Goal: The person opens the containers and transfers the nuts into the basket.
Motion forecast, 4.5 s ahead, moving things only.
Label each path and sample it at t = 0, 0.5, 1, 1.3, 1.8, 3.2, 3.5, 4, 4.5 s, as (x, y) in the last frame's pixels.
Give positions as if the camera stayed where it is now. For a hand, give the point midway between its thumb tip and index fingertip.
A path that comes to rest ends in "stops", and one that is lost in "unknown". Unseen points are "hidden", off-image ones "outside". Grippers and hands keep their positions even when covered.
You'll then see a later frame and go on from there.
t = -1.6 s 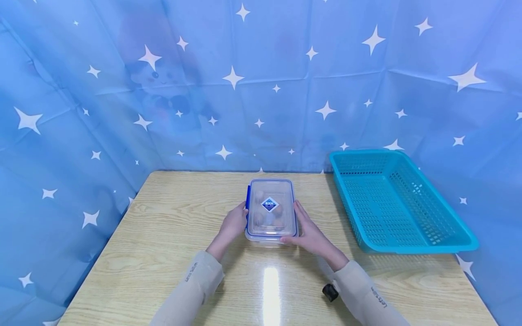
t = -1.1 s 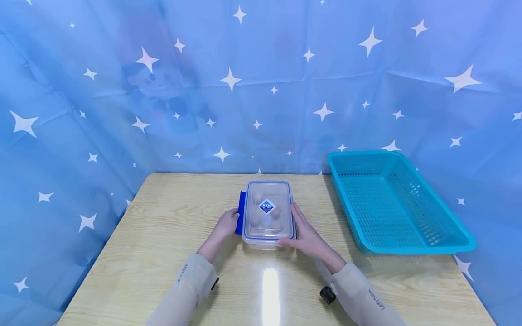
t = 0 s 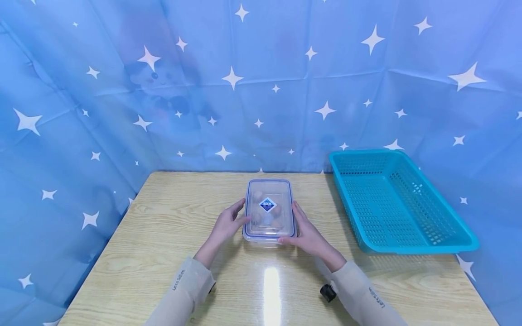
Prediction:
clear plastic lid with blue rim: (269, 208) (269, 208) (269, 208) (270, 208) (270, 209) (273, 193) (274, 191) (272, 186) (272, 183)
left hand: (253, 207) (254, 208) (257, 217) (256, 220) (256, 219) (253, 200) (251, 196) (253, 193) (247, 191)

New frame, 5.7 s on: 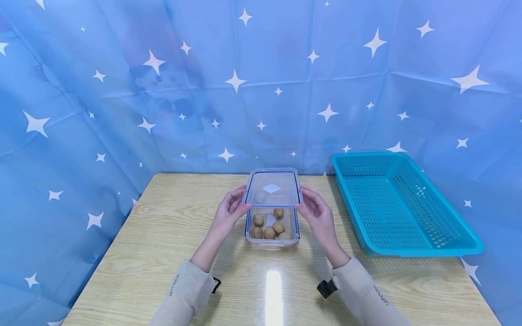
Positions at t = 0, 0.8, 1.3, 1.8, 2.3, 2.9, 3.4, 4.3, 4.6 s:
clear plastic lid with blue rim: (272, 187) (258, 185) (241, 189) (221, 196) (210, 208) (207, 221) stops
left hand: (253, 197) (240, 197) (222, 202) (201, 213) (191, 223) (187, 235) (188, 236) (201, 217) (213, 213)
right hand: (305, 197) (288, 200) (269, 206) (247, 213) (233, 223) (228, 234) (227, 235) (237, 211) (248, 205)

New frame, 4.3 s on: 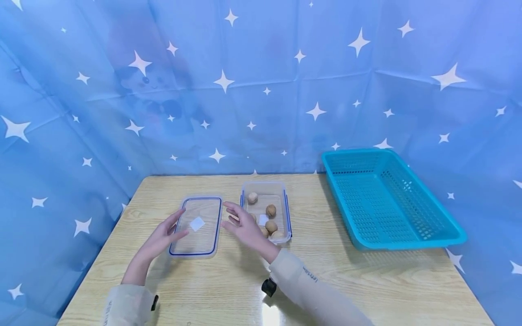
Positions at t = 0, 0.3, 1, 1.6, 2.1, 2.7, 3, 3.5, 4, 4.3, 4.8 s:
brown walnut: (251, 219) (251, 219) (251, 219) (251, 219) (251, 219) (250, 219) (250, 220) (250, 221) (249, 220) (249, 218) (254, 202)
left hand: (192, 219) (205, 214) (236, 212) (248, 219) (250, 222) (252, 222) unknown
right hand: (228, 212) (240, 205) (258, 198) (261, 202) (261, 206) (257, 216) (256, 218) (256, 221) (256, 219) (255, 218) (261, 200)

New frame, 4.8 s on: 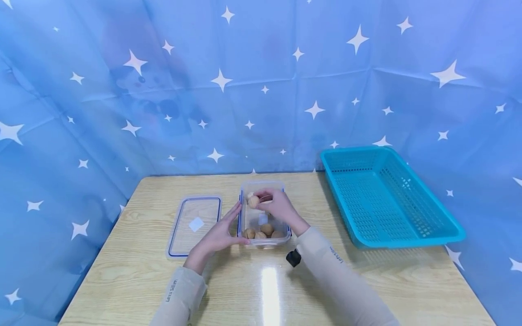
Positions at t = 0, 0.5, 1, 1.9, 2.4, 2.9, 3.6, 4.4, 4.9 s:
brown walnut: (253, 202) (281, 170) (316, 151) (343, 166) (343, 181) stops
right hand: (260, 200) (289, 170) (324, 149) (354, 165) (353, 180) (356, 179) (359, 165) (355, 155) (348, 151)

